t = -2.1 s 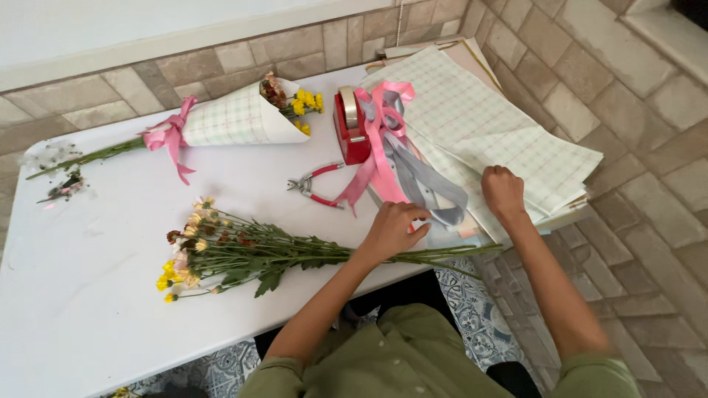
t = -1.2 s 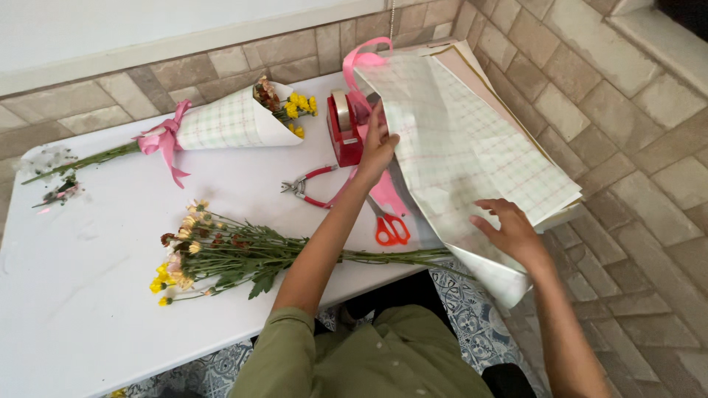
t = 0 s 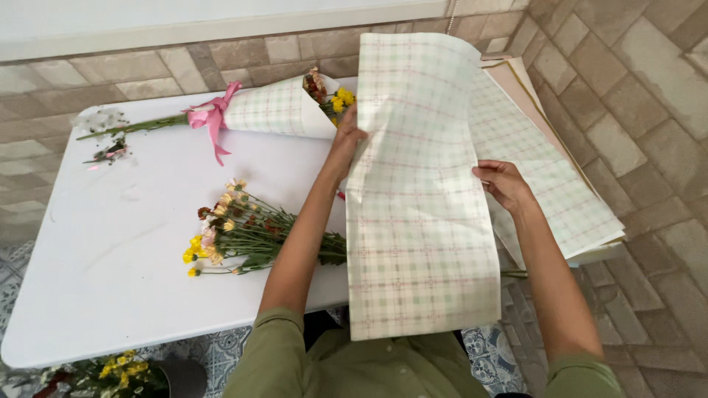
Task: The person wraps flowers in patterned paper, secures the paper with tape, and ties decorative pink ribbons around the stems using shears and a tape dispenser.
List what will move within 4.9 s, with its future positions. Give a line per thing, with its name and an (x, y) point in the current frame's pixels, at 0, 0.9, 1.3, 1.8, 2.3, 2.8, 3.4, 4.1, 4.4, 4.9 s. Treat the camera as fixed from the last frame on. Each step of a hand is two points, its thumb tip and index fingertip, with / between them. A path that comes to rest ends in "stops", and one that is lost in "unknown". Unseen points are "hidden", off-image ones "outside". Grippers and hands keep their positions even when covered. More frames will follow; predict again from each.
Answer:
green plaid wrapping paper sheet: (418, 188) (373, 181) (367, 182) (348, 202) (342, 210) (339, 206) (344, 209) (334, 189) (324, 178) (307, 156)
left hand: (365, 134)/(356, 100) (374, 138)/(369, 142) (236, 147)/(237, 151) (200, 187)/(196, 188) (204, 198)/(196, 188) (189, 215)/(211, 198) (218, 259)/(216, 239) (192, 260)/(193, 248) (192, 277)/(189, 259) (186, 282)/(185, 282)
right hand: (476, 169)/(477, 164) (394, 151)/(408, 156) (459, 127)/(468, 137) (461, 151)/(469, 155) (469, 187)/(452, 173) (460, 184)/(440, 180) (471, 180)/(450, 179) (473, 173)/(457, 169) (450, 139)/(446, 137) (407, 109)/(414, 107)

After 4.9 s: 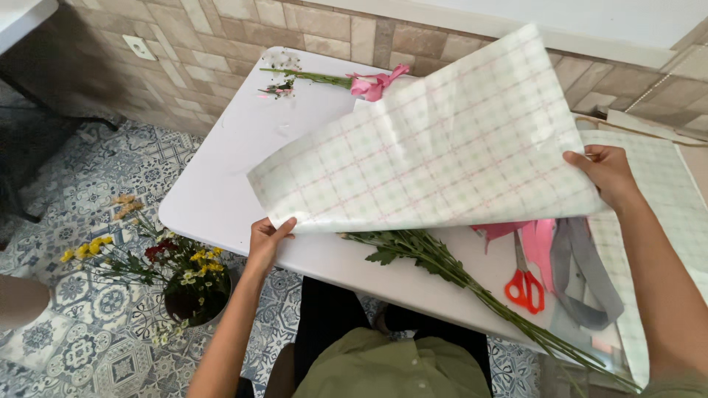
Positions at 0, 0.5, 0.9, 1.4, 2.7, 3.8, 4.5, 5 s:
green plaid wrapping paper sheet: (442, 160) (430, 168) (430, 168) (423, 165) (427, 129) (441, 170) (448, 174) (419, 186)
bunch of mixed flowers: (418, 249) (418, 249) (418, 249) (418, 249) (382, 228) (346, 285) (399, 191) (461, 176)
left hand: (293, 222)/(291, 223) (280, 229)/(280, 228) (281, 231)/(282, 232) (278, 230)/(282, 221) (425, 277)/(446, 239) (413, 315)/(405, 329) (443, 228)/(443, 230) (372, 165)/(374, 155)
right hand: (565, 154)/(573, 155) (538, 149)/(551, 141) (423, 237)/(419, 203) (423, 218)/(415, 193) (459, 179)/(446, 159) (406, 232)/(392, 209) (431, 263)/(438, 262) (465, 237)/(470, 240)

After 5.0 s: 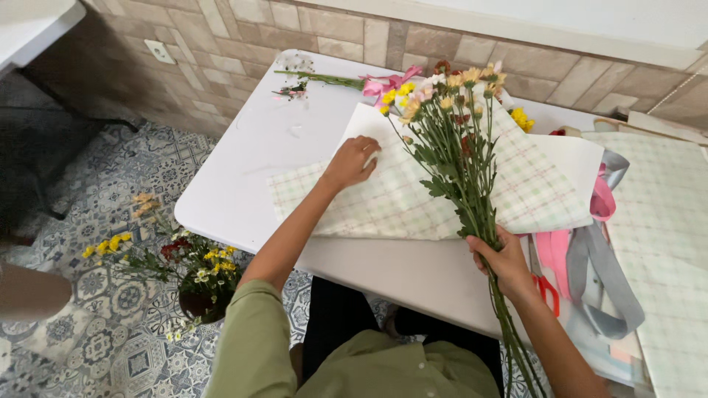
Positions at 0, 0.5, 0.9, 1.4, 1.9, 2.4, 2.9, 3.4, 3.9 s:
green plaid wrapping paper sheet: (426, 188) (422, 199) (407, 216) (396, 218) (395, 217) (388, 217) (386, 215) (404, 195) (410, 172)
bunch of mixed flowers: (462, 177) (469, 170) (416, 165) (384, 167) (384, 174) (381, 181) (378, 183) (375, 184) (344, 134)
left hand: (378, 167)/(380, 157) (378, 183)/(375, 160) (370, 201)/(348, 176) (359, 197)/(350, 178) (350, 200)/(343, 183) (369, 247)/(356, 219) (376, 297)/(389, 272) (372, 264)/(376, 266) (433, 233)/(447, 218)
right hand: (471, 240)/(476, 243) (473, 237)/(481, 243) (430, 222)/(437, 224) (404, 213)/(409, 215) (399, 209)/(404, 212) (411, 247)/(420, 213) (407, 247)/(412, 225) (412, 250)/(408, 237) (409, 265)/(410, 256)

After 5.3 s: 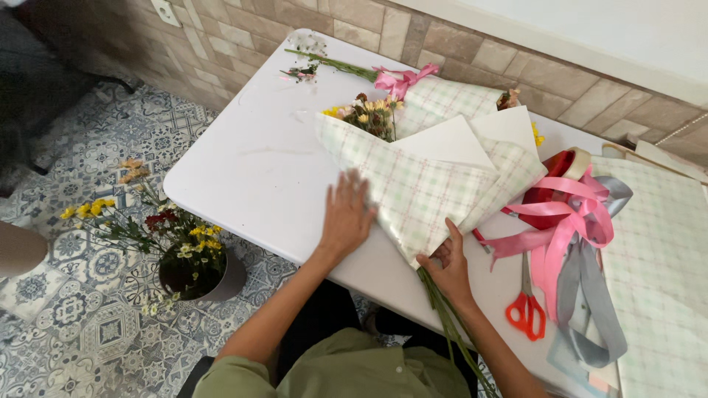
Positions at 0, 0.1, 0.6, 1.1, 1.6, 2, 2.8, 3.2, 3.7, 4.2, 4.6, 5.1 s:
green plaid wrapping paper sheet: (426, 182) (427, 180) (430, 182) (428, 179) (428, 179) (431, 178) (427, 172) (426, 172) (426, 175) (426, 180) (428, 176) (406, 165)
left hand: (374, 209)/(363, 180) (400, 228)/(405, 202) (419, 242)/(416, 222) (414, 244)/(413, 220) (415, 243)/(414, 221) (412, 243)/(411, 220) (406, 237)/(403, 209) (410, 227)/(408, 206) (413, 220)/(413, 200) (409, 226)/(412, 204) (408, 226)/(406, 199) (410, 227)/(404, 201)
right hand: (417, 257)/(455, 219) (414, 257)/(444, 222) (419, 259)/(422, 249) (406, 260)/(414, 246) (422, 243)/(462, 218) (426, 249)/(427, 219) (409, 245)/(406, 215) (404, 250)/(404, 230) (403, 249)/(402, 226) (453, 236)/(498, 224) (450, 231)/(463, 218) (419, 235)/(417, 221)

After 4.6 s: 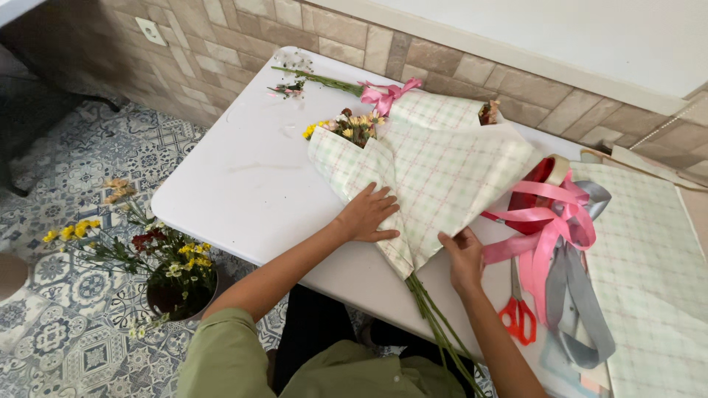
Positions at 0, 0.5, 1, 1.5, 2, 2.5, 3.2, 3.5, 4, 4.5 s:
green plaid wrapping paper sheet: (415, 186) (393, 176) (394, 176) (372, 180) (359, 180) (349, 181) (355, 173) (359, 182) stops
left hand: (397, 236)/(394, 209) (399, 236)/(392, 211) (390, 240)/(381, 215) (377, 250)/(372, 224) (365, 233)/(373, 224) (353, 238)/(363, 233) (389, 234)/(386, 215) (390, 244)/(395, 222) (388, 241)/(393, 225) (388, 232)/(385, 204)
right hand: (439, 239)/(451, 226) (408, 245)/(406, 230) (421, 239)/(415, 232) (408, 239)/(402, 231) (390, 251)/(384, 244) (377, 262)/(378, 248) (396, 243)/(399, 229) (394, 248)/(392, 239) stops

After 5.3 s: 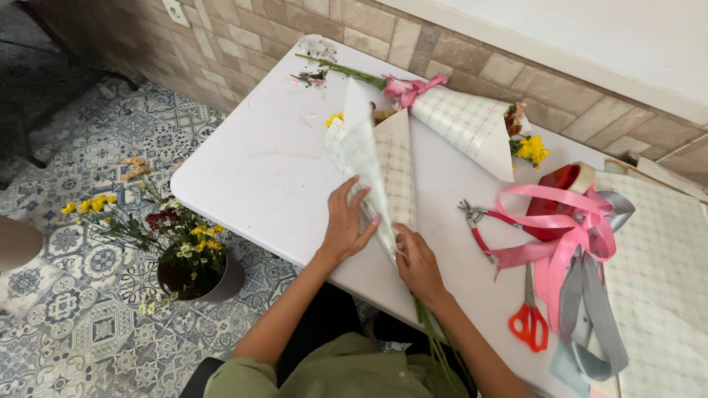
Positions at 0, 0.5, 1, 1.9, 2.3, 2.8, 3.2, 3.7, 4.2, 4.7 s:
green plaid wrapping paper sheet: (374, 171) (365, 175) (363, 183) (368, 177) (374, 174) (388, 169) (384, 181) stops
bunch of mixed flowers: (376, 115) (376, 115) (363, 120) (363, 114) (378, 110) (383, 96) (369, 114) (366, 123) stops
left hand: (381, 225)/(374, 191) (379, 240)/(379, 224) (374, 245)/(373, 233) (373, 236)/(367, 222) (377, 224)/(366, 206) (387, 198)/(360, 188) (392, 213)/(361, 203) (388, 217)/(351, 199) (412, 241)/(416, 223) (408, 242)/(413, 225)
right hand: (399, 253)/(398, 225) (396, 261)/(382, 246) (403, 239)/(420, 228) (413, 241)/(413, 231) (422, 237)/(417, 228) (418, 247)/(417, 227) (417, 260)/(415, 241) (414, 261)/(427, 223) (429, 255)/(431, 232) (553, 224)/(554, 218)

